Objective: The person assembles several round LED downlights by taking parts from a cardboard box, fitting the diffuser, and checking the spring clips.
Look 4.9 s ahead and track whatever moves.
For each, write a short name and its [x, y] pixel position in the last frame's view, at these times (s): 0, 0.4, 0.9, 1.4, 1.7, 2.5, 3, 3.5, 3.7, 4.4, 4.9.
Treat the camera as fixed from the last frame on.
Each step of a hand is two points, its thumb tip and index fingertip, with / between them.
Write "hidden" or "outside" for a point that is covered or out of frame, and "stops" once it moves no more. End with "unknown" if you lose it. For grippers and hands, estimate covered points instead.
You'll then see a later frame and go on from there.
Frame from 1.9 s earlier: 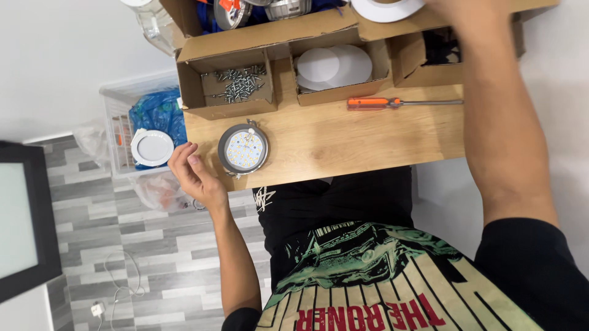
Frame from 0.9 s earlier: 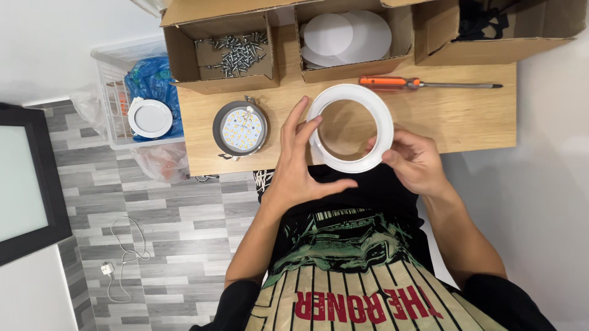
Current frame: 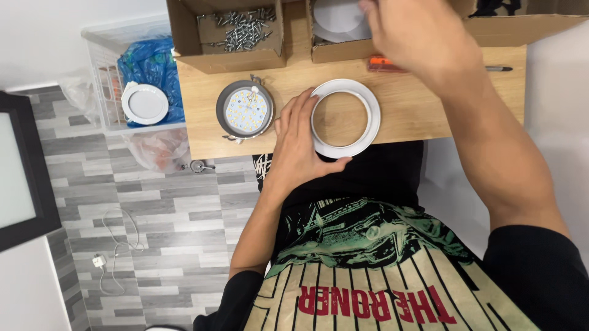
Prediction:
large frosted diffuser disc: [361, 23] [359, 27] [373, 30] [358, 27] [354, 25] [371, 48] [355, 117] [343, 116] [342, 115] [344, 113] [345, 112]
cardboard box of white plastic parts: [350, 28] [350, 28] [363, 32] [362, 24] [362, 20] [367, 26] stops
left hand: [350, 166]/[319, 101] [352, 165]/[321, 102] [354, 161]/[322, 101] [354, 160]/[320, 102] [353, 161]/[320, 103] [352, 164]/[320, 103] [357, 166]/[316, 97] [352, 154]/[334, 114] [350, 150]/[332, 112] [354, 151]/[333, 111] [346, 136]/[341, 116]
right hand: [372, 12]/[384, 18] [369, 11]/[388, 23] [355, 44]/[396, 31] [328, 66]/[366, 16] [336, 61]/[365, 15] [402, 56]/[413, 38] [380, 120]/[388, 96] [375, 116]/[384, 90] [382, 107]/[391, 87] [369, 122]/[371, 110] [366, 124]/[367, 115]

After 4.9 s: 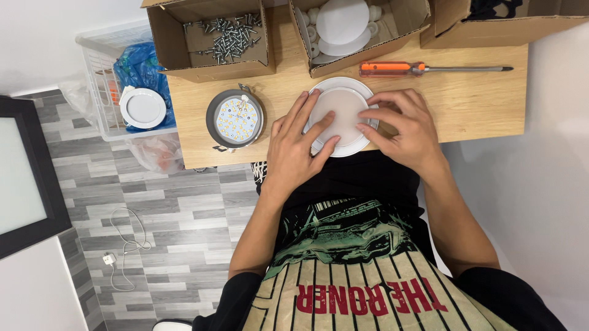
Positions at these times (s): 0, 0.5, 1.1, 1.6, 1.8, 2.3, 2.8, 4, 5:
dark grey LED housing with spring clips: [235, 119] [235, 119] [240, 120] [314, 167] [338, 150] [345, 118] [342, 114] stops
left hand: [341, 141]/[335, 121] [318, 155]/[311, 136] [246, 148]/[228, 150] [298, 190]/[276, 156] [321, 171]/[301, 144] [321, 148]/[307, 123] [324, 127]/[322, 101] [324, 128]/[325, 107] [322, 128]/[326, 111]
right hand: [361, 128]/[362, 119] [361, 124]/[366, 109] [363, 122]/[368, 109] [368, 174]/[375, 122] [367, 170]/[380, 130] [383, 121]/[396, 95] [365, 124]/[373, 91] [364, 123]/[366, 99] [365, 125]/[365, 99]

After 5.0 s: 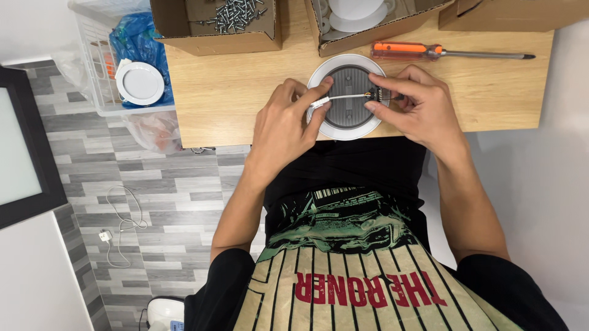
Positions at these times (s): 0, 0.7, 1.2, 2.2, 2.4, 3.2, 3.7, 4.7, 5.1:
dark grey LED housing with spring clips: [348, 97] [347, 95] [351, 94] [363, 136] [363, 137] [371, 134] [371, 133] [357, 142] [369, 133]
large white trim ring: [348, 97] [346, 95] [350, 94] [391, 134] [390, 136] [394, 132] [393, 130] [376, 136] [388, 132]
left hand: [327, 110]/[332, 92] [356, 140]/[357, 78] [362, 130]/[367, 69] [385, 189]/[383, 101] [382, 192]/[385, 107] [384, 177]/[381, 99] [387, 177]/[383, 105] [367, 180]/[365, 118] [379, 169]/[375, 107]
right hand: [372, 110]/[374, 81] [369, 108]/[372, 78] [368, 107]/[371, 78] [362, 204]/[410, 78] [364, 203]/[406, 79] [384, 210]/[414, 77] [381, 185]/[393, 77] [381, 203]/[387, 84] [383, 189]/[402, 75]

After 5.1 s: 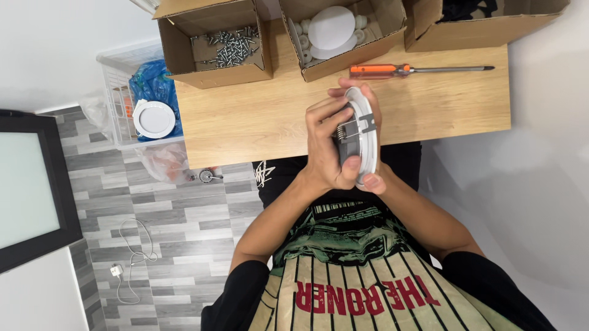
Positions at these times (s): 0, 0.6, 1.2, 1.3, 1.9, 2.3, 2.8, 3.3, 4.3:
dark grey LED housing with spring clips: [349, 140] [350, 138] [351, 128] [353, 126] [323, 128] [329, 133] [337, 139] [345, 146] hidden
large white trim ring: [365, 137] [367, 137] [368, 128] [370, 125] [346, 124] [330, 125] [335, 128] [346, 163] [335, 139]
large frosted diffuser disc: hidden hidden hidden hidden [349, 130] [330, 126] [335, 130] [335, 134] [335, 142]
left hand: [359, 168]/[351, 117] [360, 162]/[352, 114] [365, 164]/[346, 108] [361, 163]/[339, 114] [328, 149]/[339, 99] [292, 127]/[306, 108] [283, 137]/[305, 120] [307, 170]/[323, 144] [294, 153]/[300, 128]
right hand: [369, 190]/[373, 89] [374, 185]/[373, 88] [365, 187]/[383, 78] [363, 188]/[382, 78] [322, 173]/[350, 89] [347, 136]/[360, 78] [376, 120]/[359, 109] [380, 165]/[370, 140] [370, 132]/[356, 116]

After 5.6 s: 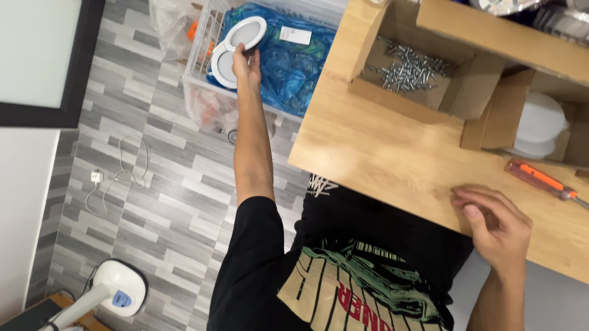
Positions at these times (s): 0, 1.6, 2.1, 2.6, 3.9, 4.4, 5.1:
large white trim ring: [246, 34] [265, 43] stops
large frosted diffuser disc: [246, 34] [258, 37] stops
small LED housing with orange clips: hidden hidden hidden outside [403, 155] stops
small white trim ring: hidden outside outside outside outside [481, 215] [494, 212]
small frosted diffuser disc: [540, 118] [540, 118] [540, 118] [540, 118] [540, 118] [540, 118] [529, 129]
left hand: [240, 40]/[239, 45] outside unknown
right hand: [469, 208]/[462, 201] [466, 221]/[464, 214] [474, 225]/[469, 217] [474, 222]/[468, 216] outside [486, 236]/[484, 237] [532, 160]/[533, 132]

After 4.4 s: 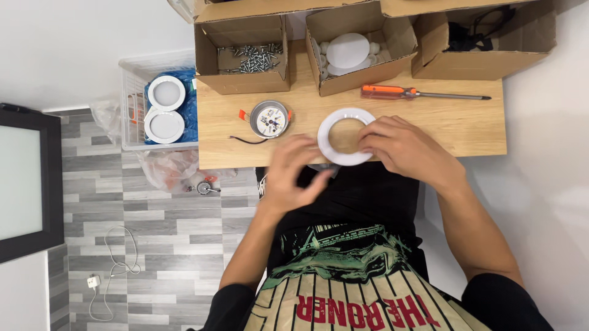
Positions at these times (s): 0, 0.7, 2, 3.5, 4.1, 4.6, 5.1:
small frosted diffuser disc: [348, 51] [346, 59] [368, 101] [353, 131] stops
left hand: [335, 176]/[323, 156] [351, 164]/[342, 147] [355, 158]/[336, 133] [360, 156]/[351, 131] [358, 152]/[351, 131] [355, 144]/[352, 131] [352, 140]/[348, 137]
right hand: [365, 152]/[367, 155] [334, 74]/[334, 57] [389, 110]/[390, 103] [386, 128]/[385, 122] [371, 138]/[369, 135] stops

